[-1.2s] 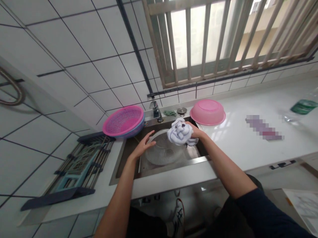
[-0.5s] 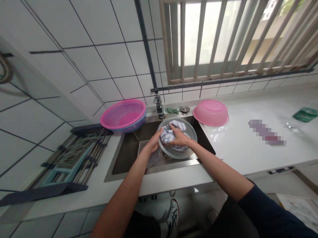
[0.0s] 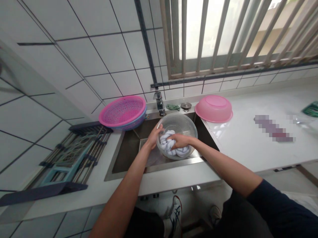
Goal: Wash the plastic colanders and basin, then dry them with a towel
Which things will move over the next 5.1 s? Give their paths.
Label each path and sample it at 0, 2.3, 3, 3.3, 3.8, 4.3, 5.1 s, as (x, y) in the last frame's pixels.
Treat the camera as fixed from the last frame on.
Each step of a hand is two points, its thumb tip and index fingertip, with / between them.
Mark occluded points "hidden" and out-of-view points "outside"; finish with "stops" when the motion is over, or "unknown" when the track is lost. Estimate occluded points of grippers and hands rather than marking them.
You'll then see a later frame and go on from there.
clear plastic basin: (177, 136) (178, 136) (178, 131) (183, 134) (182, 132) (184, 134) (180, 131)
white striped towel: (173, 144) (173, 140) (170, 132) (173, 132) (172, 133) (174, 130) (165, 125)
left hand: (164, 124)/(166, 123) (164, 124)/(167, 126) (163, 124)/(162, 122) (166, 125)/(173, 126) (161, 122)/(171, 124) (168, 123)/(175, 125) (170, 133)/(169, 125)
right hand: (171, 149)/(168, 146) (167, 141)/(166, 138) (165, 136)/(167, 133) (171, 124)/(171, 124) (167, 130)/(166, 127) (175, 118)/(174, 120) (166, 131)/(166, 130)

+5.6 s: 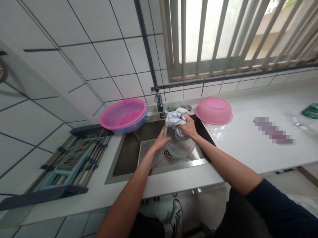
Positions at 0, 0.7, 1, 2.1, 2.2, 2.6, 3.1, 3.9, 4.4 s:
white striped towel: (176, 121) (169, 127) (184, 118) (175, 123) (175, 123) (172, 133) (174, 133) (168, 127) (173, 124)
left hand: (171, 139)/(170, 126) (169, 139)/(170, 132) (171, 138)/(170, 126) (173, 135)/(169, 125) (171, 131)/(167, 125) (168, 127)/(172, 128) (165, 126)/(172, 128) (171, 135)/(169, 128) unknown
right hand: (177, 123)/(176, 119) (171, 131)/(170, 128) (183, 117)/(184, 113) (176, 129)/(173, 127) (176, 128)/(173, 127) (170, 134)/(167, 132) (169, 132)/(169, 129) (171, 132)/(169, 130) (176, 128)/(174, 126)

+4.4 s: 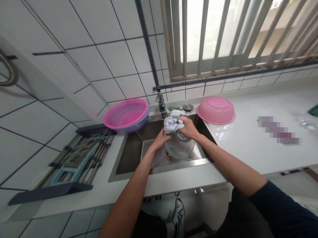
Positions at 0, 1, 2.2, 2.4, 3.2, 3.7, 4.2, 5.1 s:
white striped towel: (174, 124) (187, 117) (160, 144) (165, 149) (170, 142) (176, 127) (170, 138) (169, 142)
right hand: (177, 127)/(176, 126) (185, 118)/(185, 116) (167, 150)/(158, 152) (173, 154)/(166, 158) (167, 142)/(165, 140) (179, 118)/(178, 118) (165, 137)/(165, 134) (167, 145)/(164, 141)

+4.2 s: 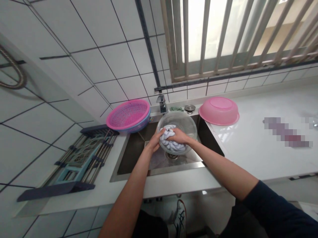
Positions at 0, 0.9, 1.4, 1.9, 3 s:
clear plastic basin: (179, 134) (177, 136) (177, 145) (173, 142) (173, 142)
white striped towel: (171, 139) (170, 143) (176, 123) (185, 127) (171, 124)
right hand: (167, 138)/(166, 135) (169, 146)/(166, 142) (176, 129)/(173, 122) (183, 123)/(183, 119) (174, 130)/(165, 123)

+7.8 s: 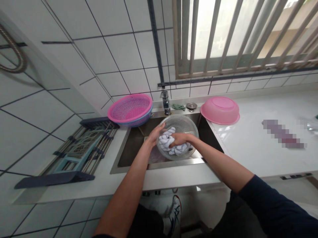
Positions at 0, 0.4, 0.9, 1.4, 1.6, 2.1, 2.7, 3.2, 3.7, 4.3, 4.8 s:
white striped towel: (171, 141) (179, 126) (169, 137) (178, 138) (177, 134) (172, 144) (170, 142) (173, 136) (177, 128) (175, 120) (184, 119)
left hand: (165, 123)/(168, 123) (164, 123)/(165, 123) (167, 125)/(170, 124) (165, 124)/(166, 123) (165, 124)/(166, 124) (167, 124)/(170, 124) (165, 124)/(169, 124) (166, 124)/(170, 123) (173, 130)/(169, 118) (169, 134)/(171, 122) (168, 131)/(168, 117)
right hand: (170, 148)/(168, 144) (178, 132)/(178, 129) (171, 143)/(169, 139) (176, 144)/(177, 139) (176, 138)/(179, 135) (169, 149)/(168, 143) (166, 145)/(167, 141) (170, 131)/(169, 129) (175, 121)/(172, 122) (174, 122)/(175, 116) (183, 118)/(183, 116)

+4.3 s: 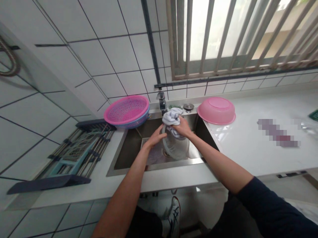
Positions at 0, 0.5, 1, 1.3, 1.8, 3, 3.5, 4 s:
clear plastic basin: (176, 139) (175, 135) (172, 139) (173, 129) (157, 139) (168, 140) stops
white striped towel: (172, 121) (181, 120) (180, 119) (180, 119) (168, 142) (166, 125) (168, 128) (161, 131)
left hand: (167, 135)/(168, 123) (165, 132)/(165, 118) (161, 133)/(163, 120) (152, 122)/(150, 123) (156, 128)/(161, 128) (160, 127)/(161, 129) unknown
right hand: (171, 123)/(172, 118) (180, 119)/(180, 117) unknown

